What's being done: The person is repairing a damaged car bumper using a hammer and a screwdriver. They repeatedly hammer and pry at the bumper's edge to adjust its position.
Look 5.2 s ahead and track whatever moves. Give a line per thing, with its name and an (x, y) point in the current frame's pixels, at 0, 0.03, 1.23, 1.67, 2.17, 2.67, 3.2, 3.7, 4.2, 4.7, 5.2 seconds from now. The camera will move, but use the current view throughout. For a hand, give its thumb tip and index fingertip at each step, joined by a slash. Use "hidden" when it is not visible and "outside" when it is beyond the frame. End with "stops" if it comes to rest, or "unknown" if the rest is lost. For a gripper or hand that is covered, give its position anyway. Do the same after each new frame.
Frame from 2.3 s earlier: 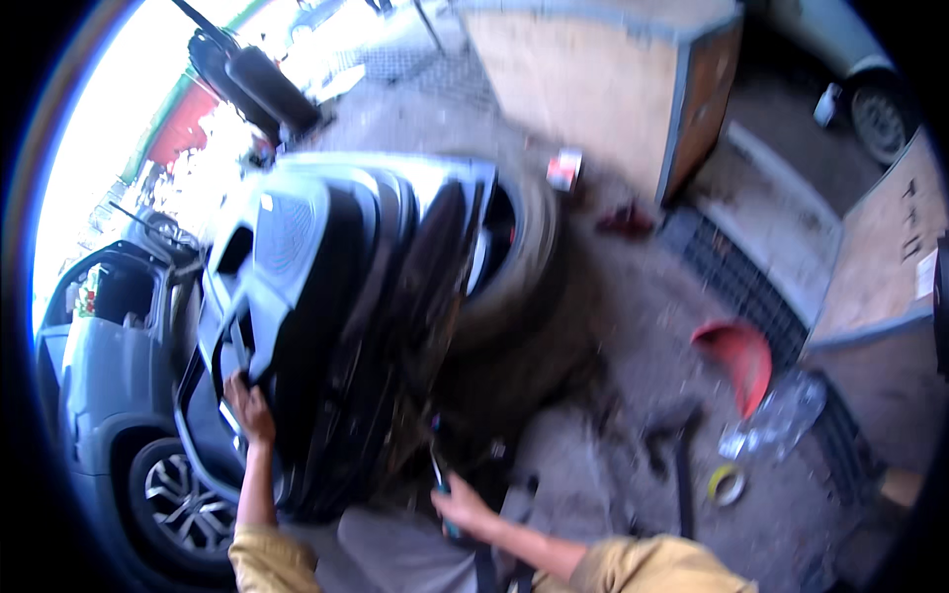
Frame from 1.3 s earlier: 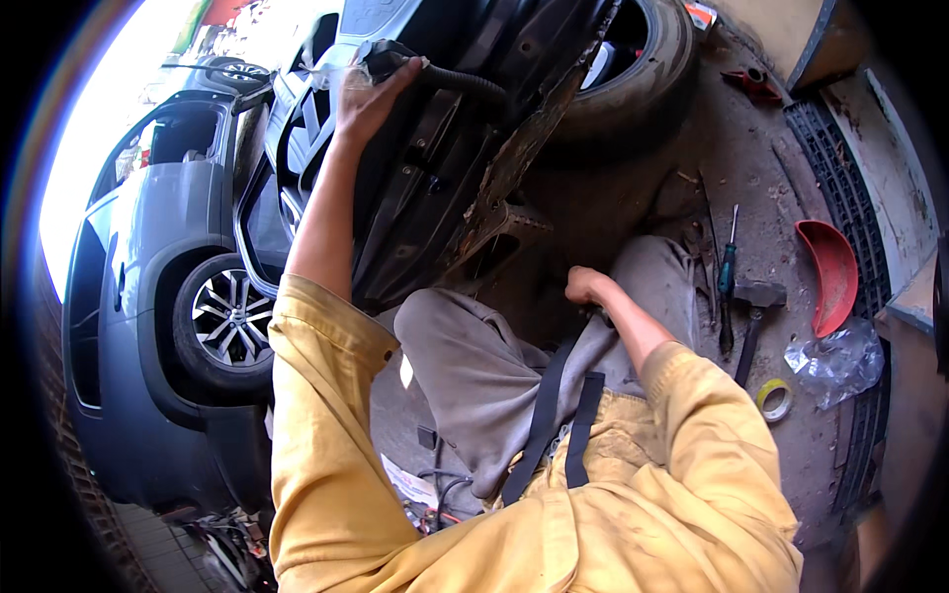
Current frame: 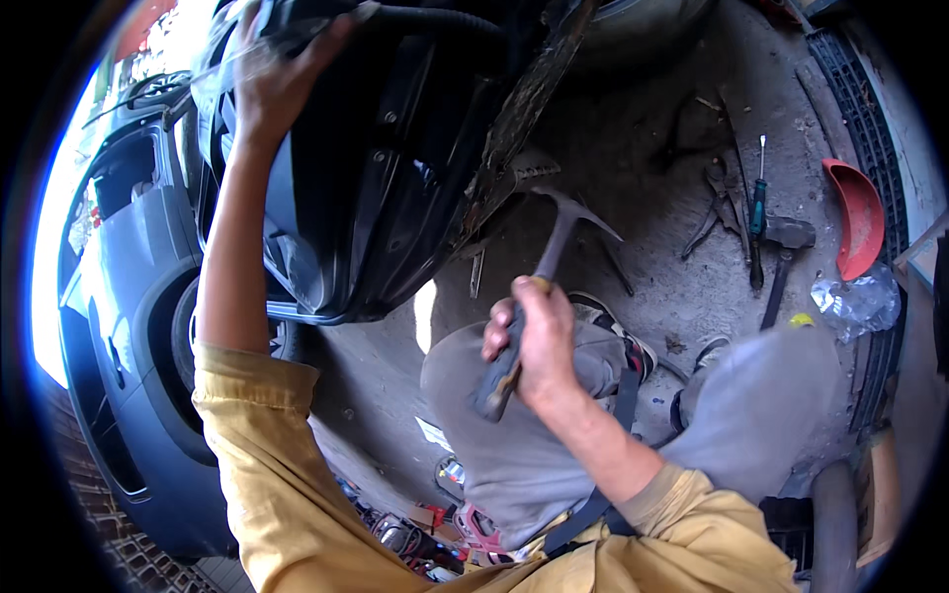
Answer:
pick hammer with black and yellow grip: (541, 279) (534, 278) (529, 289) (540, 286) (607, 276) (423, 338) (616, 256) (620, 280) stops
long-handled dark metal pincers: (676, 141) (676, 141) (676, 141) (676, 141) (676, 141) (676, 141) (676, 141) (676, 141) (666, 142) (550, 204) (539, 190)
taped wiring connector on black corrugated hose: (294, 33) (302, 23) (257, 15) (238, 26) (244, 23) (241, 19) outside hidden hidden hidden hidden
left hand: (325, 42)/(306, 12) (325, 38)/(312, 4) (280, 17)/(261, 10) (271, 21)/(250, 28) (271, 23)/(256, 27) (266, 25)/(253, 26) (291, 12)/outside (374, 7)/outside unknown
right hand: (524, 276)/(523, 288) (514, 277)/(513, 289) (507, 283)/(506, 296) (512, 289)/(514, 304) (586, 270)/(576, 286) (412, 361)/(416, 358) (595, 284)/(621, 255) (691, 182)/(683, 156) (687, 161)/(680, 136) (553, 233)/(570, 226) (543, 216)/(555, 198)

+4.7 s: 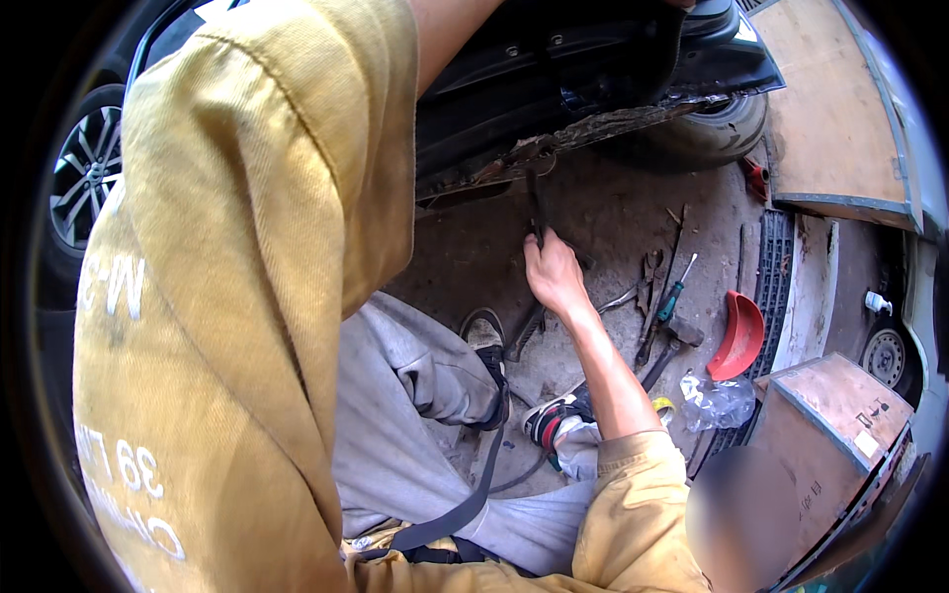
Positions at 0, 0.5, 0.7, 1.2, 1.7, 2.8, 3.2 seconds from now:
long-handled dark metal pincers: (535, 212) (531, 194) (531, 192) (526, 191) (526, 173) (493, 210) (494, 250)
left hand: (681, 8)/outside (682, 9)/outside (685, 11)/outside (682, 11)/outside (687, 13)/outside outside outside
right hand: (530, 238)/(536, 240) (524, 218)/(538, 210) (522, 217)/(536, 204) (518, 215)/(527, 211) (504, 222)/(508, 219) (474, 247)/(472, 240) (473, 293)/(439, 244)

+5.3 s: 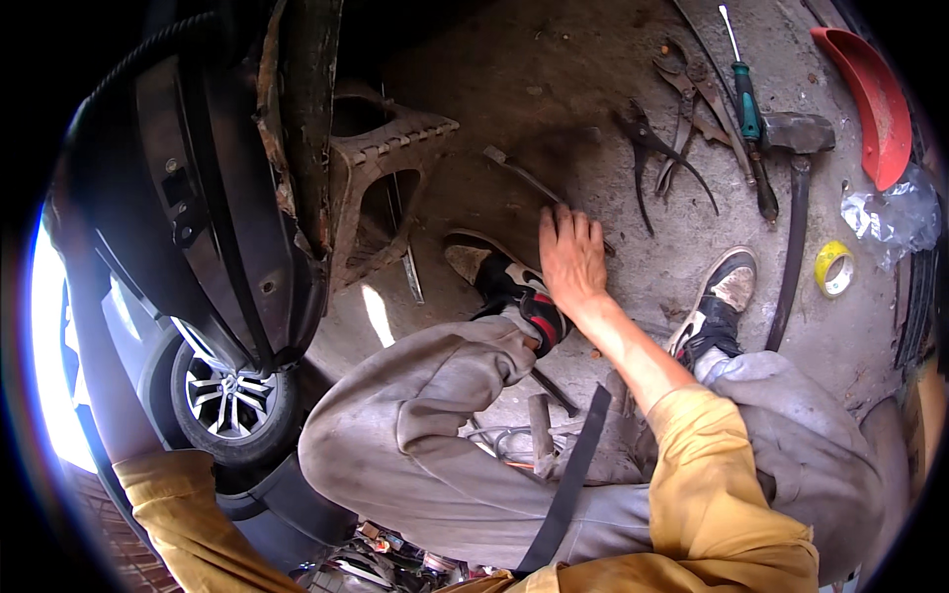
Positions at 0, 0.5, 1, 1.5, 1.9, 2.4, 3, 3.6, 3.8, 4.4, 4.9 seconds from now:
pick hammer with black and yellow grip: (588, 261) (588, 261) (588, 261) (588, 261) (588, 261) (588, 261) (588, 261) (588, 261) (588, 261) (560, 237) (345, 333)
flat steel chisel: (541, 190) (522, 207) (380, 149) (247, 92) (167, 118) (207, 115) (394, 240) (352, 249) (386, 259) (428, 184) (428, 160)
taped wiring connector on black corrugated hose: hidden hidden (124, 208) (180, 240) (160, 233) stops
right hand: (554, 235)/(553, 202) (536, 221)/(540, 199) (341, 227)/(371, 198) (150, 179)/(178, 153) (102, 249)/(135, 174) (163, 183)/(182, 134) (418, 288)/(409, 240) (387, 313)/(380, 277) (525, 221)/(539, 203) (557, 266)/(576, 256) (376, 357)/(419, 324)

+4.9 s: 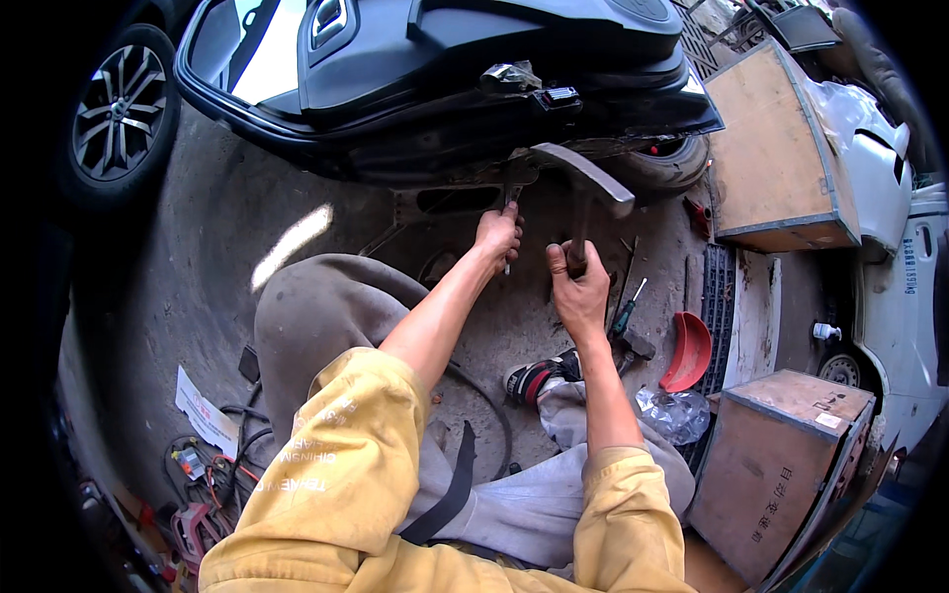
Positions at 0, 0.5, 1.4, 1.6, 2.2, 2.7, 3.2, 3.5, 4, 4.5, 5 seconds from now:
pick hammer with black and yellow grip: (578, 230) (660, 260) (545, 220) (612, 191) (624, 194) (626, 191) (581, 243) (545, 306) (548, 310) (556, 261) (570, 209)
flat steel chisel: (510, 211) (510, 211) (510, 215) (506, 213) (513, 207) (508, 208) (515, 211) (519, 233) (498, 225) (491, 219) (487, 222)
left hand: (514, 198)/(519, 219) (516, 200)/(519, 219) (511, 208)/(522, 228) (506, 211)/(513, 231) (516, 203)/(523, 225) (512, 208)/(518, 230) (517, 212)/(521, 234) (519, 231)/(522, 256) (498, 220)/(503, 243) (492, 215)/(500, 238) (494, 225)/(503, 254)
right hand: (551, 245)/(564, 255) (573, 219)/(584, 229) (533, 232)/(546, 244) (575, 205)/(576, 217) (583, 205)/(581, 225) (587, 204)/(588, 219) (563, 249)/(562, 266) (529, 299)/(516, 308) (533, 306)/(525, 318) (540, 264)/(537, 276) (554, 228)/(555, 243)

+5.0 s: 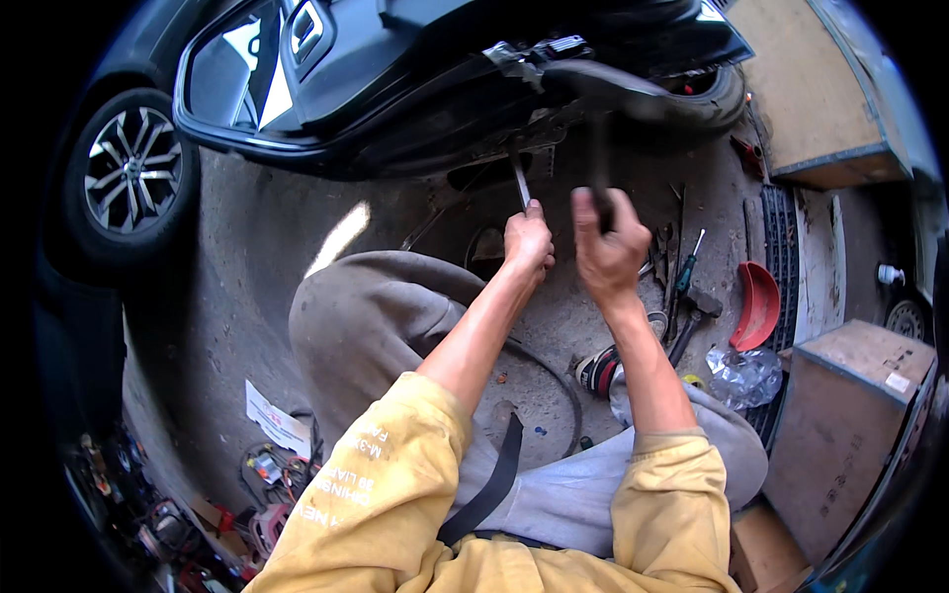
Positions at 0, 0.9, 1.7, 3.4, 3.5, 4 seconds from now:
pick hammer with black and yellow grip: (599, 170) (673, 164) (683, 200) (609, 207) (613, 210) (585, 263)
left hand: (533, 198)/(547, 226) (530, 203)/(546, 231) (533, 193)/(545, 221) (541, 202)/(546, 229) (542, 201)/(546, 228) (518, 188)/(525, 212)
right hand: (585, 194)/(592, 209) (606, 171)/(603, 189) (601, 185)/(604, 197) (596, 216)/(594, 233) (597, 219)/(595, 236) (577, 259)/(566, 273)

